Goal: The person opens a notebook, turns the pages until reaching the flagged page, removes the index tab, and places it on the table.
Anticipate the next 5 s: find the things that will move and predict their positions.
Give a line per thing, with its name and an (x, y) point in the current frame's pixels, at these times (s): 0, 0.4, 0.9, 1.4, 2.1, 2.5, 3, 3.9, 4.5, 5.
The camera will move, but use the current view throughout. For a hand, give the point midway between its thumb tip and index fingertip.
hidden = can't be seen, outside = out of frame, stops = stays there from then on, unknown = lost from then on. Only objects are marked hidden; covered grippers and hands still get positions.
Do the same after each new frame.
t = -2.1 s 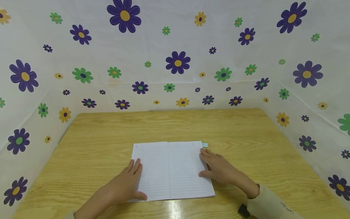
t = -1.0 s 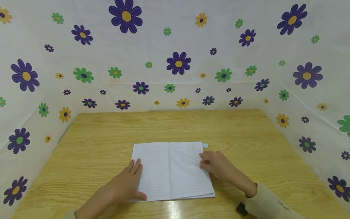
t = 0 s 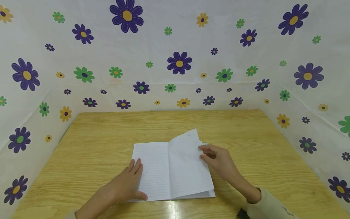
white lined notebook page: (188, 165) (185, 164) (184, 164) (182, 163) (178, 162) (175, 163) (165, 163) (150, 171) stops
right hand: (199, 151) (196, 149) (196, 147) (191, 149) (183, 153) (179, 154) (171, 158) (161, 169) (166, 173) (187, 167)

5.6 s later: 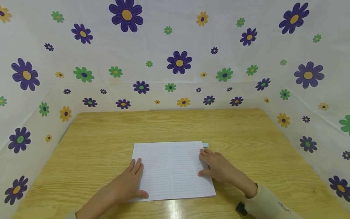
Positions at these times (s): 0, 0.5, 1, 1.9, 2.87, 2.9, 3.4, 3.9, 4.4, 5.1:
white lined notebook page: (189, 169) (190, 169) (190, 169) (190, 166) (185, 163) (185, 162) (183, 163) (182, 162) (180, 162) (175, 162)
right hand: (199, 162) (198, 164) (199, 166) (203, 148) (194, 149) (194, 149) (193, 145) (188, 148) (184, 150) (179, 152)

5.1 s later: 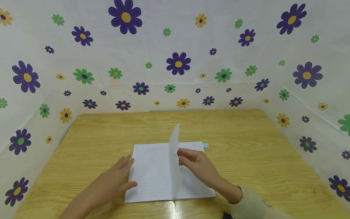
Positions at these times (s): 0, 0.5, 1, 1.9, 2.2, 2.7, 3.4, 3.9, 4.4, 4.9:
white lined notebook page: (174, 162) (168, 164) (157, 165) (150, 171) stops
left hand: (137, 169) (139, 159) (137, 155) (150, 174) (150, 178) stops
right hand: (179, 153) (170, 155) (164, 162) (157, 172) (159, 172) (174, 171) (199, 163) (198, 166) (199, 167) (201, 155)

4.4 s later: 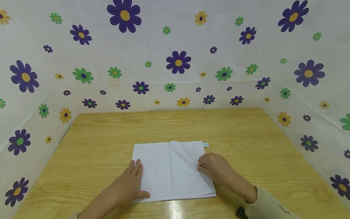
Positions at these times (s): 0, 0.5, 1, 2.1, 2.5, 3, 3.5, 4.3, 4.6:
white lined notebook page: (189, 168) (189, 166) (188, 165) (182, 164) (181, 163) (176, 163) (170, 164) (150, 170) (150, 171)
right hand: (199, 167) (201, 155) (197, 153) (192, 147) (189, 146) (183, 148) (174, 150) (160, 159) (159, 162)

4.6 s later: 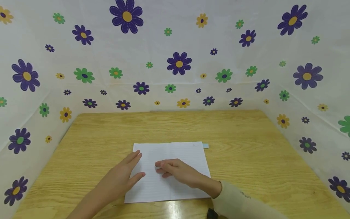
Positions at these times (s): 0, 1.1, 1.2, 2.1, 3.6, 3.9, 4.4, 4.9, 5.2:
white lined notebook page: (189, 170) (189, 170) (189, 170) (189, 170) (190, 165) (189, 164) (188, 164) (187, 163) (186, 161)
left hand: (145, 162) (150, 177) stops
right hand: (159, 162) (169, 169) (172, 169) (201, 167) (203, 152) (200, 153) (200, 151) (197, 148) (196, 148)

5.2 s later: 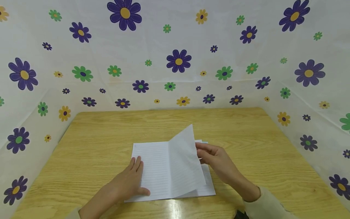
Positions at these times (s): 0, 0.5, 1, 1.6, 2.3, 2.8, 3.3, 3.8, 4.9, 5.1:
white lined notebook page: (185, 162) (183, 161) (182, 161) (179, 161) (174, 161) (168, 162) (154, 165) (149, 170) stops
right hand: (196, 146) (193, 148) (190, 148) (185, 148) (178, 151) (170, 157) (165, 158) (161, 162) (180, 169) (189, 167)

